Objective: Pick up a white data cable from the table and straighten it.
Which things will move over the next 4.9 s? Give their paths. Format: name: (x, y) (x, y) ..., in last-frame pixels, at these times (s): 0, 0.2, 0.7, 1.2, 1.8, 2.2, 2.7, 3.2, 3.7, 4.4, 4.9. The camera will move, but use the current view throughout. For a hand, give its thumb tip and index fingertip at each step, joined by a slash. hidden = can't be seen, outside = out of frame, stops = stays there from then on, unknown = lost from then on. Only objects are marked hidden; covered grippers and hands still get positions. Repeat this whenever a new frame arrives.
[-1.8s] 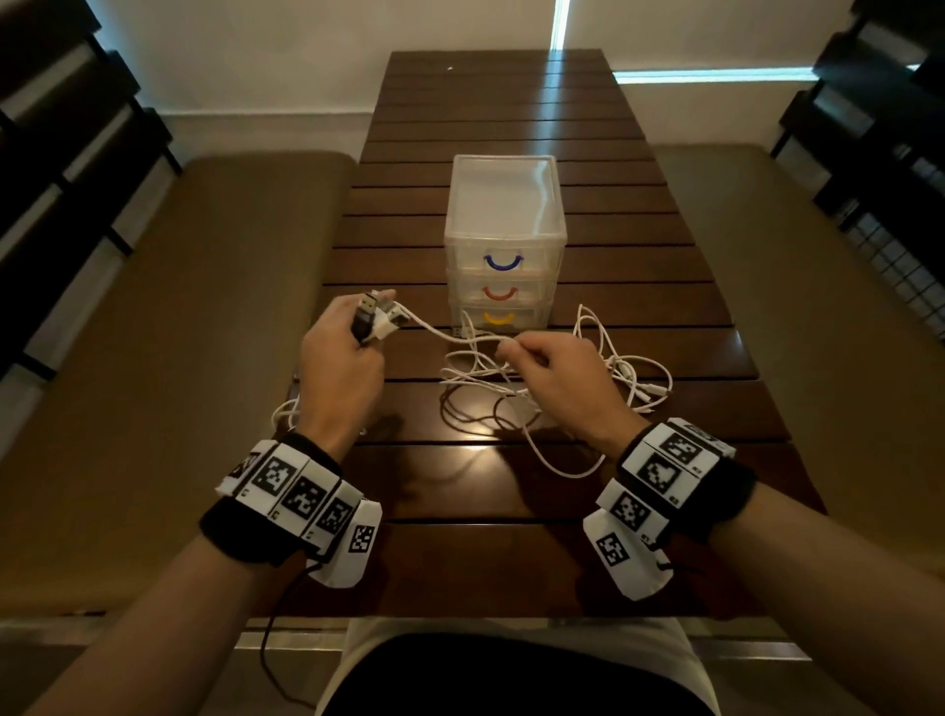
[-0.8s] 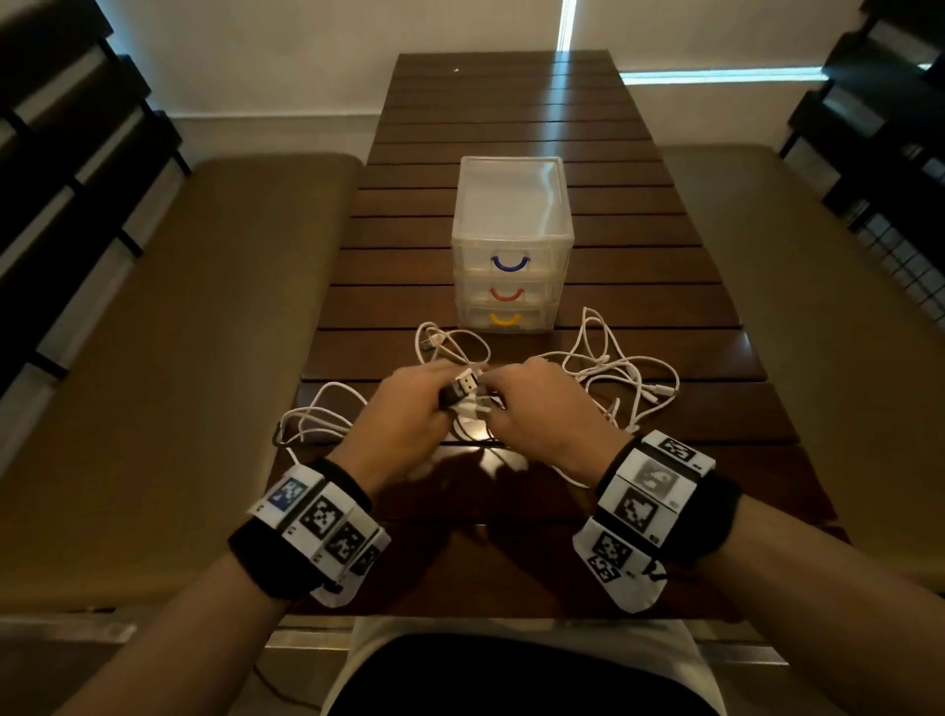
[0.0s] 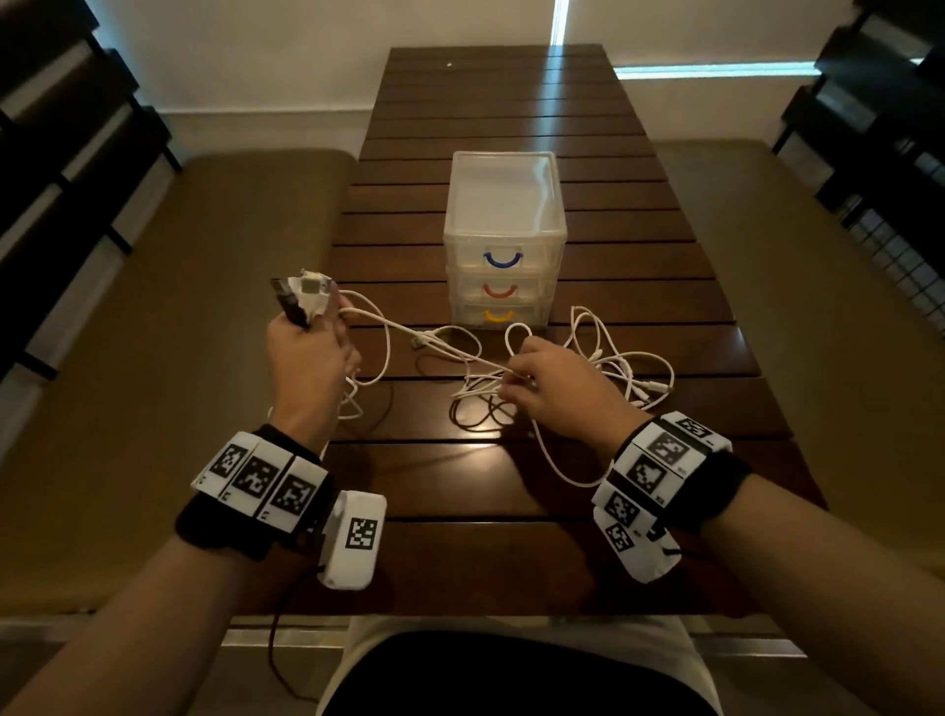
bundle of data cables: (303, 295) (250, 288) (435, 358) (418, 335) (427, 352) (403, 345) (263, 338) (150, 352) (156, 333) (266, 329) (361, 342)
white data cable: (421, 337) (419, 333) (409, 298) (471, 348) (469, 368) (468, 351) (361, 373) (290, 411) (233, 421) hidden hidden
white data cable: hidden hidden hidden hidden hidden hidden (463, 341) (463, 341) (463, 341) (419, 350) (420, 327)
left hand: (329, 283)/(346, 312) (278, 269)/(301, 296) (434, 369)/(460, 329) (423, 340)/(442, 331) (425, 353)/(440, 302) (400, 354)/(421, 338) (257, 343)/(275, 352) (137, 355)/(160, 359) (147, 348)/(172, 337) (273, 334)/(300, 335) (372, 339)/(395, 370)
right hand: (495, 388)/(503, 386) (501, 381)/(517, 377) (486, 365)/(492, 385) (470, 389)/(491, 386) (469, 385)/(495, 405) (482, 384)/(499, 389) (466, 387)/(485, 387) (390, 411)/(402, 411) (276, 446)/(252, 375) (433, 355)/(424, 338) (425, 307)/(430, 314)

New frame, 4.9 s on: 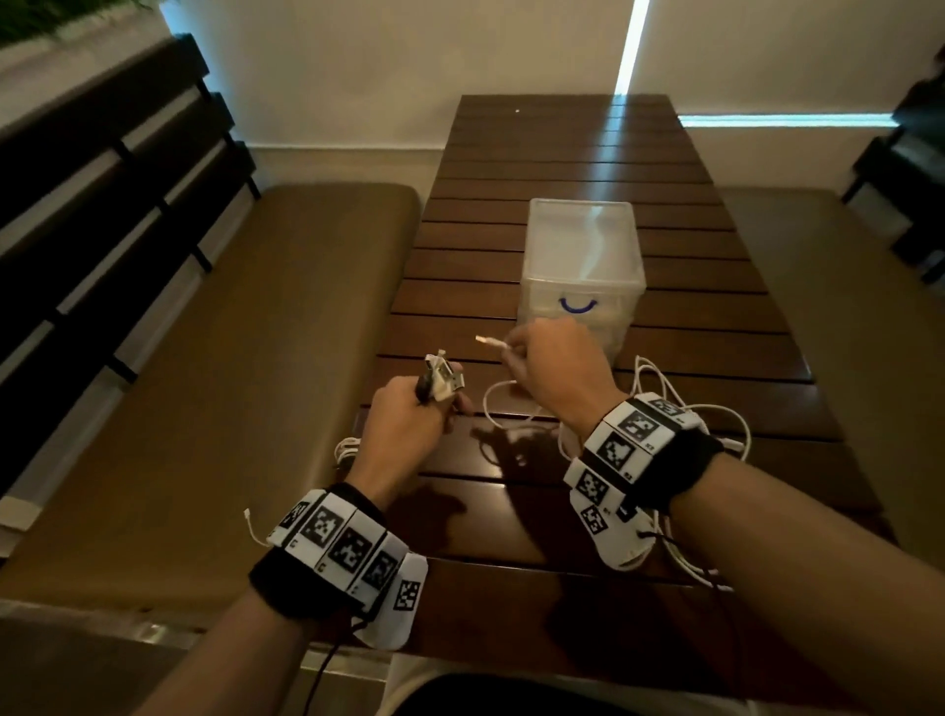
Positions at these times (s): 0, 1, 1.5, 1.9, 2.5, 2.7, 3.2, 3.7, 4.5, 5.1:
bundle of data cables: (440, 379) (490, 382) (406, 350) (518, 375) (517, 382) (443, 334) (479, 356) (478, 353) (504, 387) (531, 416)
white data cable: (498, 369) (541, 469) (517, 405) (571, 344) (570, 387) (528, 350) (534, 395) (533, 387) (548, 402) (478, 376)
left hand: (449, 376)/(472, 409) (516, 377)/(528, 404) (431, 321)/(462, 375) (550, 381)/(545, 381) (503, 397)/(517, 401) (450, 347)/(471, 356) (480, 368)/(498, 318) (482, 361)/(489, 387) (492, 404)/(504, 402) (512, 428)/(533, 419)
right hand: (499, 348)/(502, 354) (506, 410)/(516, 415) (526, 404)/(569, 432) (534, 323)/(572, 356) (552, 386)/(572, 414) (558, 374)/(577, 405) (547, 389)/(571, 410) (539, 400)/(569, 447) (548, 406)/(564, 428) (545, 418)/(534, 435)

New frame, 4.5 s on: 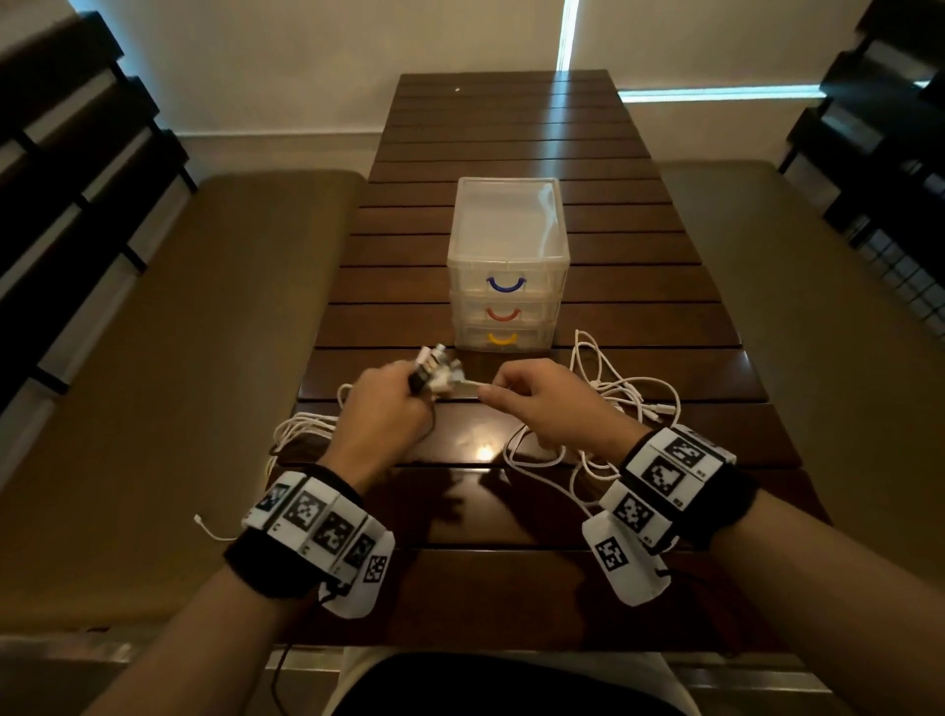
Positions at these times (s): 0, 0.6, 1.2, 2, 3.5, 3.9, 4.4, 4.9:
bundle of data cables: (434, 371) (462, 397) (317, 328) (335, 380) (528, 311) (543, 361) (522, 351) (488, 352)
white data cable: (470, 382) (399, 360) (435, 326) (245, 359) hidden hidden hidden hidden
white data cable: hidden hidden hidden hidden (566, 408) (561, 435) (530, 464) (503, 489)
left hand: (422, 389)/(436, 386) (443, 411)/(465, 400) (323, 348)/(337, 332) (303, 396)/(328, 382) (520, 335)/(537, 344) (544, 374)/(562, 395) (540, 354)/(537, 384) (509, 353)/(515, 378)
right hand: (477, 387)/(494, 408) (476, 399)/(467, 416) (505, 390)/(534, 429) (428, 417)/(432, 395) (582, 365)/(569, 371) (581, 390)/(562, 387) (546, 374)/(535, 368) (504, 376)/(484, 352)

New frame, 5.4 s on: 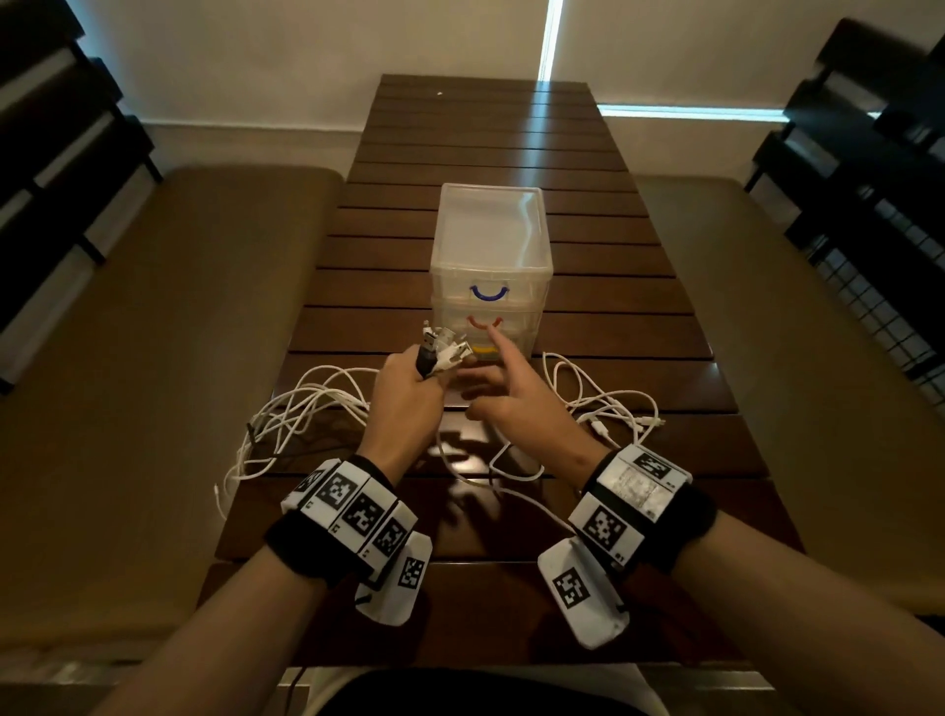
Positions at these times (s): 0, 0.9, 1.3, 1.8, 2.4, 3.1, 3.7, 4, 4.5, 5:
bundle of data cables: (442, 353) (472, 380) (410, 347) (444, 389) (437, 383) (354, 350) (427, 391) (449, 424) (375, 356) (407, 400)
white data cable: (480, 484) (508, 456) (468, 392) (479, 386) (472, 404) (444, 364) (417, 327) (366, 356) (434, 387) (331, 369)
left hand: (455, 357)/(469, 368) (481, 389)/(481, 406) (423, 353)/(413, 388) (440, 408)/(459, 380) (430, 399)/(444, 342) (340, 377)/(359, 373) (406, 416)/(406, 334) (445, 435)/(465, 377) (351, 376)/(374, 379) (393, 418)/(424, 384)
right hand: (467, 410)/(475, 323) (460, 412)/(464, 429) (490, 409)/(518, 444) (467, 412)/(496, 452) (482, 403)/(505, 430) (491, 378)/(518, 410) (507, 410)/(510, 422) (470, 410)/(451, 409) (471, 403)/(474, 432) (428, 403)/(441, 418)

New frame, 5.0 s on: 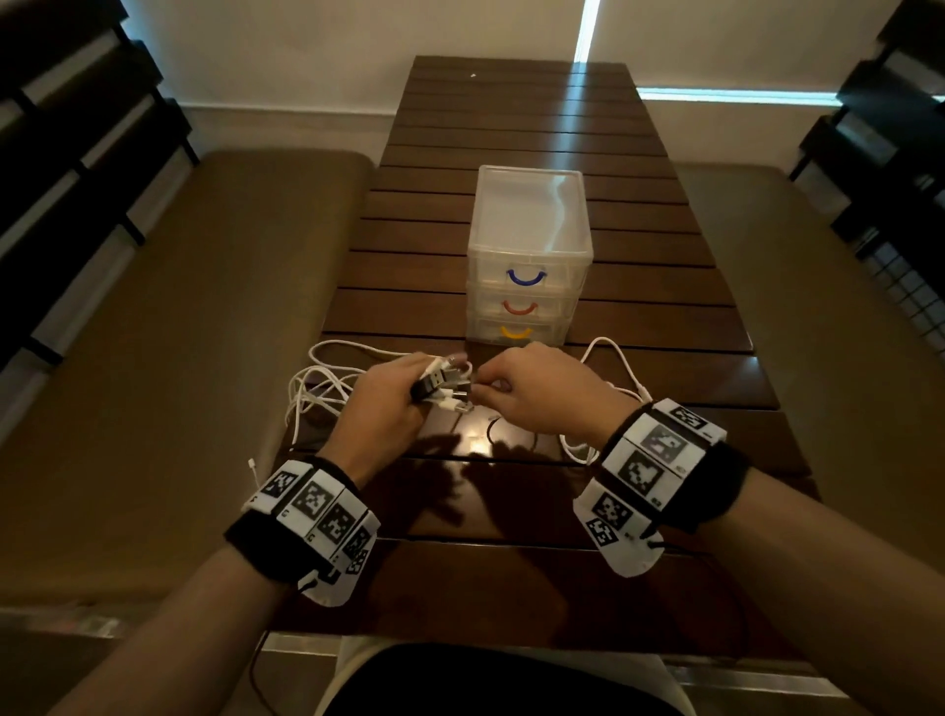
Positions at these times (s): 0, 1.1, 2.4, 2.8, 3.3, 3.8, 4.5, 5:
bundle of data cables: (442, 382) (197, 337) (470, 335) (539, 379) (516, 367) (426, 330) (368, 291) (382, 312)
white data cable: (369, 348) (290, 350) hidden hidden hidden hidden hidden hidden
white data cable: hidden (568, 376) (528, 403) (561, 409) (550, 405) (467, 381) (473, 369) (494, 334)
short white data cable: hidden hidden hidden hidden hidden hidden (599, 441) (595, 408)
left hand: (427, 400)/(459, 367) (194, 355)/(183, 347) (454, 359)/(467, 358) (522, 402)/(536, 410) (518, 383)/(528, 386) (445, 326)/(459, 347) (384, 283)/(404, 312) (397, 316)/(414, 328)
right hand: (464, 386)/(475, 401) (418, 396)/(420, 383) (512, 352)/(503, 349) (568, 422)/(563, 423) (538, 360)/(533, 357) (458, 389)/(457, 420) (530, 361)/(531, 363) (572, 305)/(559, 335)

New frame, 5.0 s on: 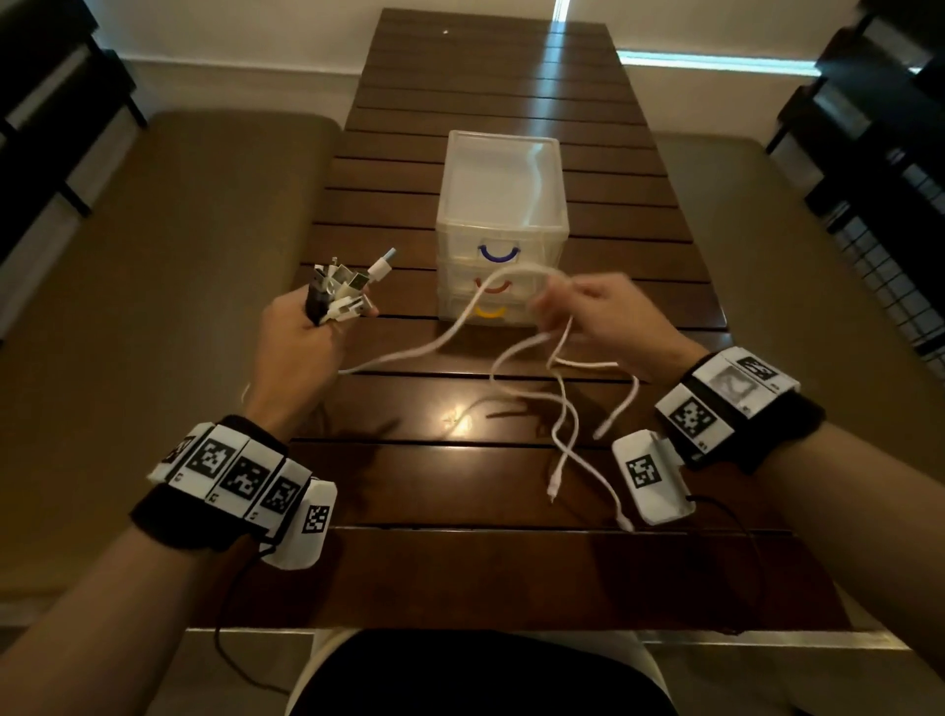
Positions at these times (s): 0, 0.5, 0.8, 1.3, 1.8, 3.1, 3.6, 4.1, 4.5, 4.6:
bundle of data cables: (341, 292) (339, 303) (333, 305) (369, 327) (362, 305) outside (96, 304) (167, 292) (280, 326) (280, 331)
white data cable: (465, 314) (443, 345) (435, 371) (435, 353) (431, 331) (168, 254) (161, 380) hidden hidden hidden
short white data cable: (569, 391) (514, 389) (476, 355) (461, 372) (432, 395) (514, 390) (500, 387) (501, 395) (477, 417) (487, 399)
left hand: (359, 296)/(377, 309) (360, 308)/(374, 314) (382, 311)/(357, 316) (396, 338)/(413, 331) (370, 322)/(395, 316) outside (123, 306)/(135, 330) (189, 302)/(209, 313) (278, 347)/(310, 346) (281, 346)/(309, 349)
right hand: (546, 283)/(533, 315) (505, 290)/(496, 338) (487, 323)/(482, 363) (453, 325)/(480, 361) (451, 344)/(460, 379) (522, 371)/(532, 370) (516, 369)/(523, 373) (485, 363)/(507, 365) (390, 386)/(414, 386) (383, 381)/(402, 383)

